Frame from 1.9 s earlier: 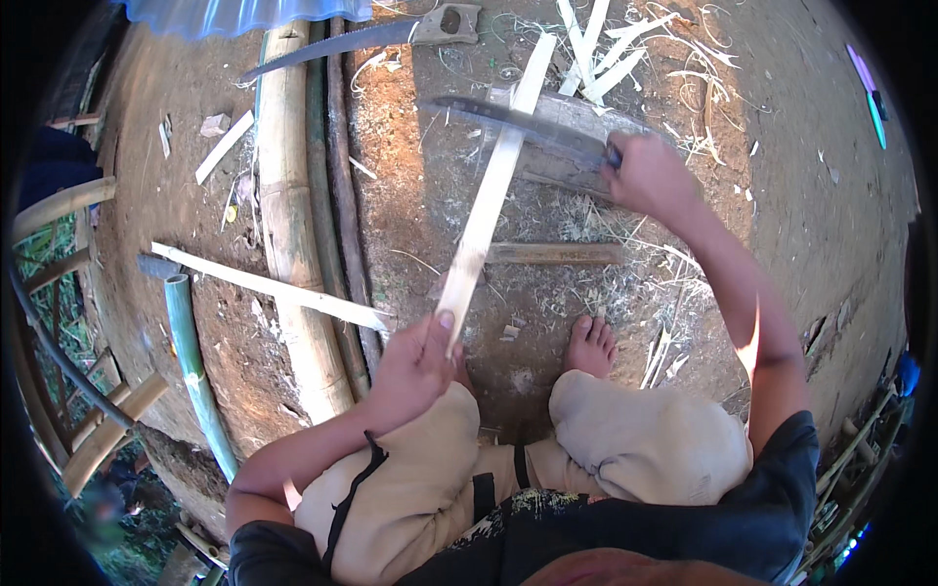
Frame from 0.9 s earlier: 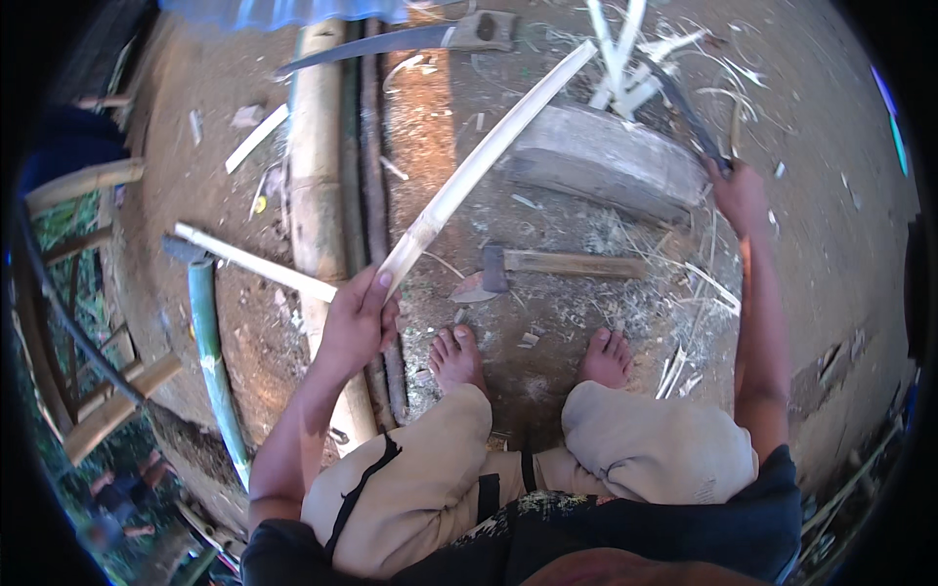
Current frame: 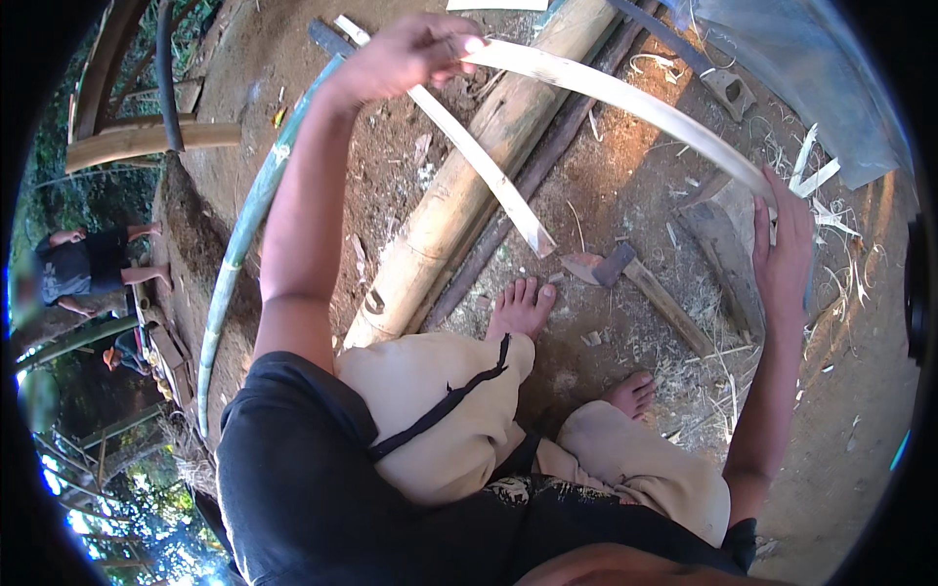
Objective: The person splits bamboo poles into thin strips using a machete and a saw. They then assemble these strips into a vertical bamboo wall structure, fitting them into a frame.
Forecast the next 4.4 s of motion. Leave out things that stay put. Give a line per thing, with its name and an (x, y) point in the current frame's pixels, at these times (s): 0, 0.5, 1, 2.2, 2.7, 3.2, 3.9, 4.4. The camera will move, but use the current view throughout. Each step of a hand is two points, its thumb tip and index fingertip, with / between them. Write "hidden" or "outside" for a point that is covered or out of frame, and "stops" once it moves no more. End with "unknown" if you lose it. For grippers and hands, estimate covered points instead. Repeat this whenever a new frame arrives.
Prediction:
short bamboo strip: (623, 95) (590, 170) (566, 168) (607, 158) (614, 189) (611, 176) (592, 146) (613, 145)
long bamboo strip: (462, 139) (462, 139) (460, 131) (566, 125) (598, 153) (608, 143) (601, 93) (665, 97)
left hand: (481, 42)/(470, 69) (440, 42)/(446, 59) (437, 97)/(413, 105) (522, 32)/(526, 39) (530, 2)/(552, 12) outside outside outside
right hand: (759, 202)/(767, 168) (680, 296)/(681, 295) (634, 296)/(607, 304) (658, 291)/(643, 272) (676, 281)/(671, 261) (645, 255)/(650, 236) (664, 273)/(643, 263) (643, 274)/(629, 291)

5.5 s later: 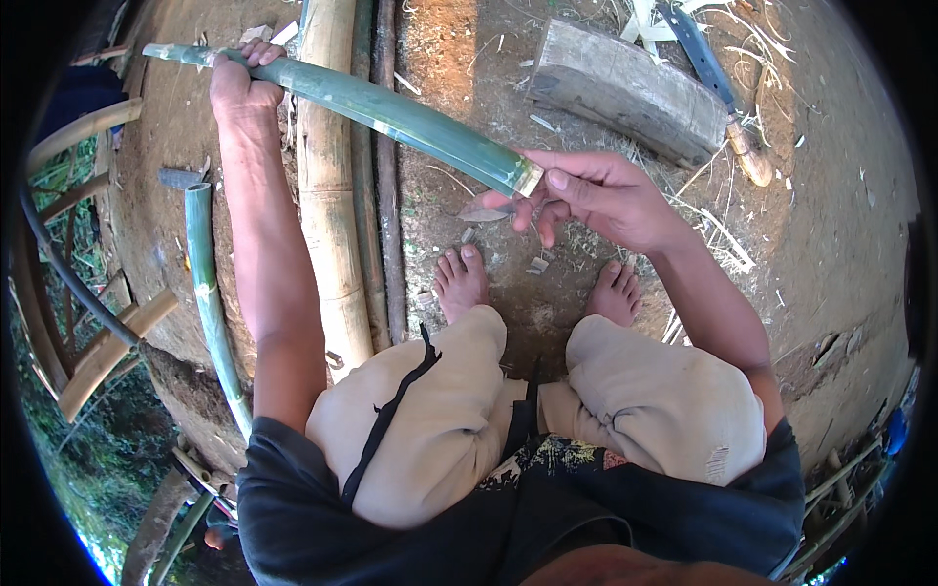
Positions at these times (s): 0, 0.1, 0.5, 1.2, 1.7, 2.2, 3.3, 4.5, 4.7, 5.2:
short bamboo strip: (384, 108) (382, 109) (386, 110) (380, 117) (375, 125) (371, 135) (495, 84) (538, 29) (538, 27) (529, 24)
long bamboo strip: (322, 86) (321, 87) (326, 88) (329, 97) (314, 92) (301, 33) (679, 95) (659, 85) stops
left hand: (212, 55)/(240, 49) (214, 58)/(243, 51) (221, 62)/(250, 52) (239, 62)/(254, 62) (233, 55)/(264, 44) (257, 28)/(333, 26) (658, 95)/(640, 62) (637, 81)/(644, 63) (639, 83)/(641, 64) (648, 91)/(644, 67)
right hand: (560, 171)/(506, 149) (544, 178)/(496, 157) (532, 169)/(501, 148) (518, 168)/(490, 148) (523, 217)/(498, 189) (521, 248)/(511, 230) (723, 98)/(705, 100) (699, 126)/(693, 100) stops

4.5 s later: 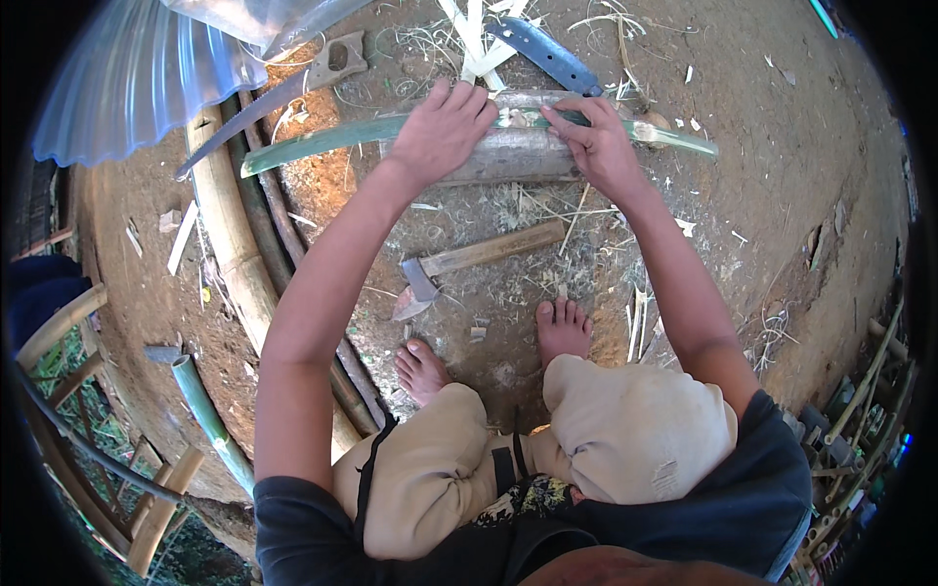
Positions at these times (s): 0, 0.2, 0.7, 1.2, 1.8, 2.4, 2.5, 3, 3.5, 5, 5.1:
short bamboo strip: (374, 130) (373, 128) (369, 124) (374, 123) (379, 124) (392, 132) (393, 131) (387, 154) (383, 168) (413, 133) (408, 136)
long bamboo strip: (506, 117) (504, 117) (501, 116) (511, 115) (512, 111) (477, 111) (477, 113) (474, 134) (457, 155) (545, 125) (546, 127)
hand saw with wooden handle: (276, 98) (276, 98) (276, 98) (276, 98) (276, 98) (276, 98) (276, 98) (276, 98) (295, 55) (585, 163) (589, 244)
left hand: (483, 126)/(483, 104) (487, 127)/(481, 106) (498, 130)/(485, 108) (509, 130)/(489, 108) (514, 130)/(496, 108) (557, 107)/(532, 72) (556, 91)/(529, 71) (544, 108)/(540, 85) (544, 120)/(537, 95) (541, 115)/(498, 106) (539, 115)/(499, 103)
right hand: (564, 134)/(544, 113) (566, 134)/(546, 111) (568, 134)/(550, 112) (572, 130)/(553, 109) (592, 127)/(558, 106) (587, 121)/(565, 103) (584, 121)/(562, 103) (389, 73)/(379, 57) (395, 45)/(390, 33) (593, 238)/(600, 254) (599, 305)/(604, 318)

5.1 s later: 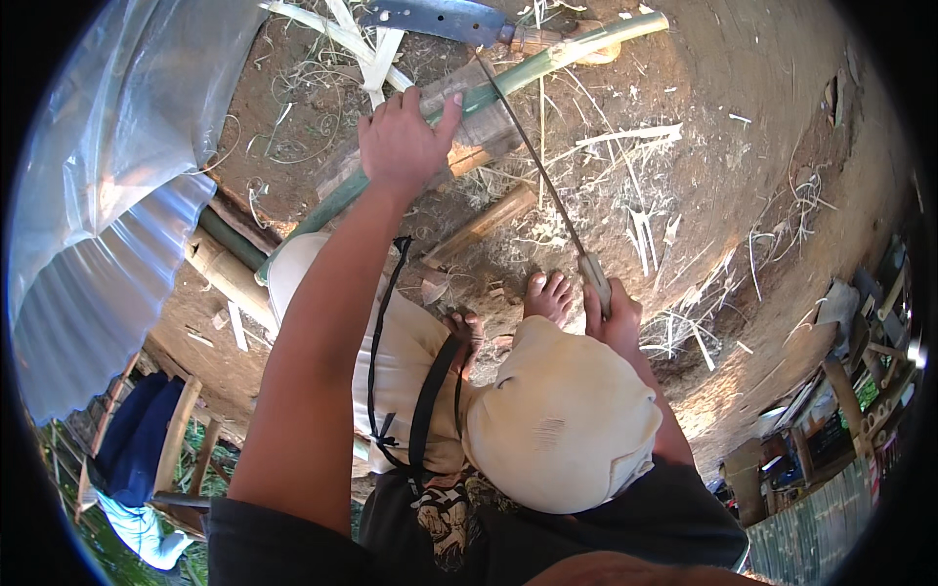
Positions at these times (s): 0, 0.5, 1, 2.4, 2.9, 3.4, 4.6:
short bamboo strip: (349, 190) (349, 186) (347, 186) (348, 188) (355, 181) (354, 179) (372, 170)
long bamboo strip: (471, 101) (475, 96) (468, 93) (466, 93) (483, 104) (482, 104) (498, 105)
hand saw with wooden handle: (558, 205) (550, 174) (535, 140) (527, 129) (570, 207) (555, 206) (566, 202)
left hand: (454, 100)/(415, 98) (456, 94)/(413, 87) (453, 98)/(412, 90) (450, 99)/(411, 86) (460, 100)/(423, 95) (478, 122)/(456, 96) (460, 92)/(448, 90)
right hand: (578, 270)/(589, 275) (572, 253)/(585, 262) (556, 228)/(576, 235) (560, 232)/(580, 237) (580, 281)/(592, 285) (566, 280)/(582, 281) (584, 278)/(599, 286)

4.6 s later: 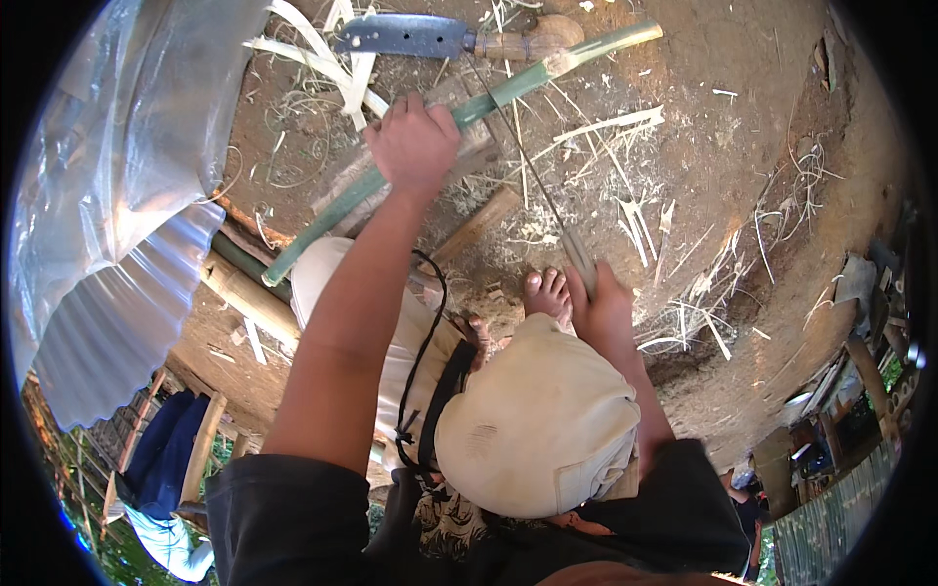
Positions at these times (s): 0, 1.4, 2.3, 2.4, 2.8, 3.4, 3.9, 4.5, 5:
short bamboo strip: (361, 188) (333, 177) (329, 147) (327, 150) (331, 135) stops
hand saw with wooden handle: (547, 198) (555, 196) (551, 194) (550, 197) (560, 227) (522, 155) (557, 209) (503, 149) (550, 205)
left hand: (429, 106)/(420, 105) (414, 99)/(406, 95) (432, 86)/(383, 65) (433, 82)/(385, 65) (424, 94)/(418, 110) (425, 99)/(414, 102) stops
right hand: (569, 272)/(587, 278) (572, 268)/(589, 273) (573, 264)/(585, 268) (571, 265)/(584, 268) (581, 308)/(593, 309) (545, 253)/(567, 246) (573, 287)/(583, 282) (547, 234)/(558, 231) (568, 278)/(578, 280)

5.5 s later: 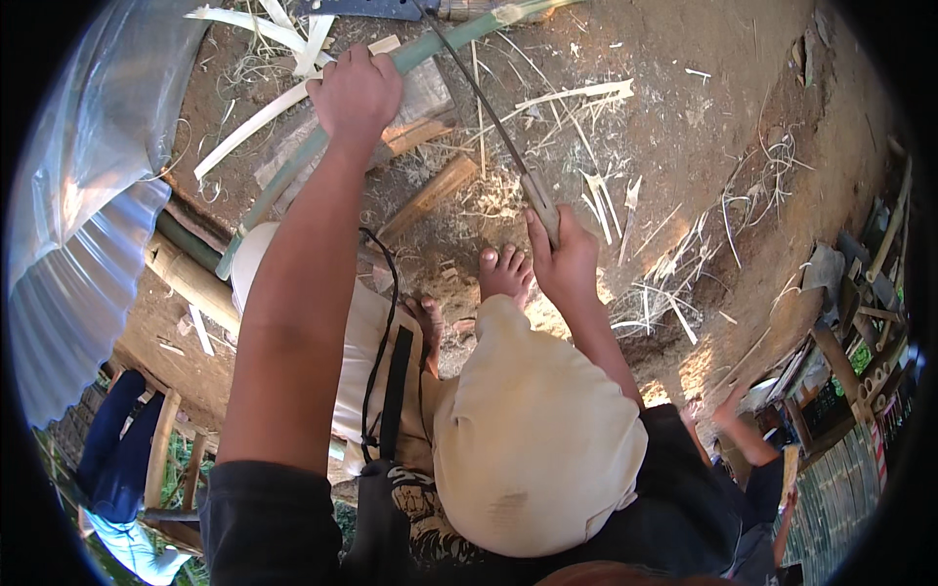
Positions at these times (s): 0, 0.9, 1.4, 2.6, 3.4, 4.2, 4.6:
short bamboo strip: (281, 103) (281, 103) (281, 103) (281, 103) (267, 98) (200, 346) (182, 290)
long bamboo strip: (407, 56) (308, 153) (289, 160) (155, 407) (193, 375) (182, 355) (168, 309)
hand saw with wooden handle: (506, 139) (574, 187) (559, 146) (300, 376) stops
narrow bamboo offcut: hidden hidden outside (288, 82) (179, 121) stops
left hand: (377, 61)/(365, 63) (421, 62)/(383, 50) (403, 48)/(381, 36) (111, 500)/(109, 470) (152, 439)/(145, 425) (145, 402)/(137, 366) (102, 339)/(108, 297)
right hand: (529, 219)/(544, 222) (567, 265)/(574, 271) (528, 199)/(540, 185) (307, 93)/(321, 61) (279, 87)/(286, 75) (277, 311)/(243, 280) (295, 277)/(279, 264)

